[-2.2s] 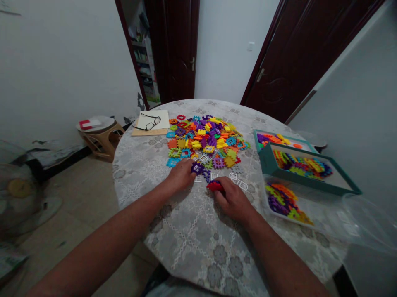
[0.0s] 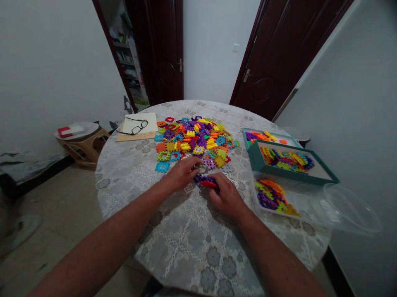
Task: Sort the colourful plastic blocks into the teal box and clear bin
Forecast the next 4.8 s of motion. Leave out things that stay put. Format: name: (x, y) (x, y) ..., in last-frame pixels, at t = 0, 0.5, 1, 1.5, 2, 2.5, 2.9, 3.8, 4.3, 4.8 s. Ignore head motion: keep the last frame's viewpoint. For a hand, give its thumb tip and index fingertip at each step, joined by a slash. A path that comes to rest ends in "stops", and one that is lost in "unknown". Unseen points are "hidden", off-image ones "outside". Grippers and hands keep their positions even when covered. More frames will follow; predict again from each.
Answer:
stack of red and purple blocks: (210, 184) (209, 181) (210, 185) (235, 169) (272, 155) (271, 156) hidden hidden hidden hidden
bunch of small white square frames: (228, 177) (228, 177) (228, 177) (228, 177) (228, 177) (228, 177) (228, 177) (219, 176) (224, 180) (228, 182)
left hand: (197, 171)/(204, 166) (201, 183)/(210, 177) (198, 185)/(210, 172) (204, 179)/(206, 172) (203, 179)/(205, 177) (201, 176)/(203, 176) (194, 170)/(197, 168) (196, 176)/(200, 171) (199, 181)/(203, 174) (206, 182)/(207, 176)
right hand: (212, 190)/(206, 179) (215, 189)/(208, 177) (214, 191)/(208, 178) (235, 174)/(234, 165) (273, 160)/(272, 155) (280, 156)/(278, 153) (230, 172)/(227, 167) (220, 182)/(218, 172) (226, 173)/(225, 175) (229, 185)/(227, 184)

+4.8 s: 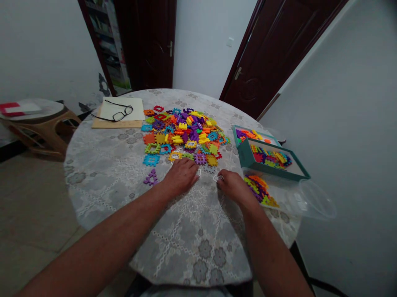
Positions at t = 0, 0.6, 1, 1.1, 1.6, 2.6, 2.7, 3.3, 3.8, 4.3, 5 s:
bunch of small white square frames: (220, 177) (217, 177) (217, 177) (217, 177) (217, 178) (219, 179) (219, 181) (201, 176) (200, 175) (199, 177) (200, 179)
left hand: (198, 177)/(199, 171) (198, 174)/(197, 172) (197, 174)/(198, 171) (197, 175)/(198, 171) (202, 186)/(202, 179) (198, 185)/(202, 181) (199, 185)/(202, 182) (195, 181)/(194, 178) stops
right hand: (220, 181)/(218, 179) (219, 180)/(215, 178) (219, 180)/(215, 179) (220, 181)/(215, 179) (224, 181)/(218, 177) (233, 170)/(229, 169) (229, 179)/(226, 179) (208, 177)/(204, 177) (206, 181)/(204, 178) (204, 183)/(200, 177) (200, 184)/(196, 177)

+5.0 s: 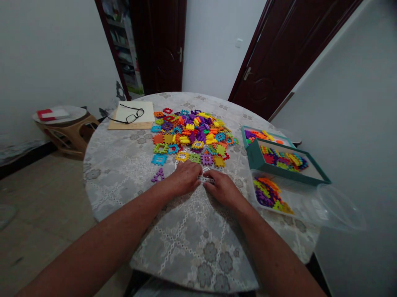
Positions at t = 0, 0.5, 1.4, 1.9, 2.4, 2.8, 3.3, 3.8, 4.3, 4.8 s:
purple triangle block: (159, 175) (159, 175) (159, 175) (159, 175) (159, 175) (159, 175) (159, 175) (175, 180) hidden hidden
bunch of small white square frames: (205, 179) (210, 182) (210, 180) (210, 181) (249, 168) (330, 190) (320, 208) stops
small white square frame: hidden hidden hidden hidden hidden (187, 185) (187, 185) (190, 187) (198, 194) (200, 191)
left hand: (198, 181)/(199, 177) (200, 174)/(204, 171) (203, 177)/(203, 176) (209, 182)/(209, 184) (205, 183)/(202, 178) (173, 186)/(176, 179) (155, 184)/(158, 174) (172, 185)/(180, 175) (187, 180)/(196, 172) (189, 180)/(193, 174)
right hand: (206, 184)/(202, 177) (213, 186)/(213, 186) (215, 184)/(214, 185) (213, 184)/(213, 184) (255, 170)/(251, 166) (333, 190)/(329, 189) (241, 194)/(237, 190) (187, 191)/(188, 187) (197, 198)/(198, 199) (197, 196)/(196, 198)

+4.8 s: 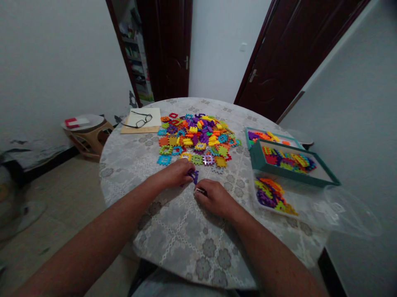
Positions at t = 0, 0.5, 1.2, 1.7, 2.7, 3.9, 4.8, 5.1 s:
purple triangle block: (194, 177) (192, 178) (203, 169) (228, 180) (271, 180) hidden hidden hidden
purple triangle block: hidden hidden (197, 180) (210, 193) (271, 181) hidden hidden hidden
small white square frame: (200, 190) (288, 166) hidden hidden hidden hidden hidden hidden
small white square frame: (181, 168) (181, 168) (181, 168) (181, 168) (182, 171) (196, 175) (270, 171) (346, 188)
left hand: (190, 179)/(194, 174) (191, 178)/(188, 178) (200, 172)/(199, 172) (213, 183)/(214, 180) (182, 175)/(182, 170) (201, 180)/(196, 178) (189, 157)/(187, 157) (169, 146)/(165, 142)
right hand: (196, 194)/(196, 195) (289, 168)/(284, 159) (257, 185)/(251, 178) (228, 180)/(225, 184) (268, 181)/(274, 169) (221, 191)/(217, 177) (276, 175)/(269, 169) (354, 195)/(348, 188)

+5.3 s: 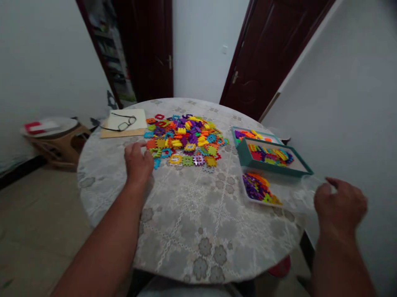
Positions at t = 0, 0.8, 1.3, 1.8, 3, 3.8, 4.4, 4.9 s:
stack of green, blue and yellow blocks: hidden (186, 163) (196, 178) (193, 178) (190, 182) (190, 179) (196, 180) (194, 183)
left hand: (146, 151)/(146, 145) (183, 170)/(185, 159) (189, 176)/(197, 166) (178, 181)/(183, 165) (191, 187)/(200, 179) (189, 177)/(190, 176) (192, 182)/(193, 179) (190, 184)/(195, 178)
right hand: (321, 183)/(320, 176) (203, 177)/(202, 165) (209, 173)/(206, 163) (205, 180)/(204, 170) (195, 183)/(192, 181) (199, 187)/(201, 181) (205, 182)/(203, 176) (206, 187)/(200, 185)

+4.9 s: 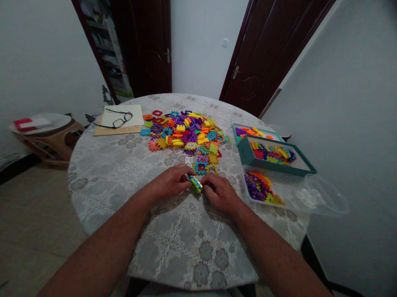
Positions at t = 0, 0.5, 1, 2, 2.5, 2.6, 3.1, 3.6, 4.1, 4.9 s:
stack of green, blue and yellow blocks: (195, 183) (197, 182) (197, 181) (198, 178) (284, 151) (287, 152) (285, 153) hidden hidden hidden
blue square frame block: (201, 167) (201, 167) (201, 167) (201, 167) (201, 167) (201, 167) (201, 167) (201, 167) (201, 174) (186, 176)
left hand: (191, 185)/(196, 179) (192, 186)/(195, 184) (193, 185)/(195, 182) (192, 184)/(197, 177) (193, 183)/(197, 178) (193, 183)/(197, 178) (193, 183)/(196, 178) (190, 175)/(191, 173) (189, 178)/(194, 171) (182, 178)/(184, 176)
right hand: (207, 188)/(201, 186) (213, 175)/(210, 163) (209, 179)/(204, 170) (202, 185)/(198, 176) (285, 152)/(282, 150) (289, 157)/(287, 157) (296, 152)/(291, 151) (207, 172)/(208, 159) (202, 179)/(200, 173) (196, 179)/(198, 169)

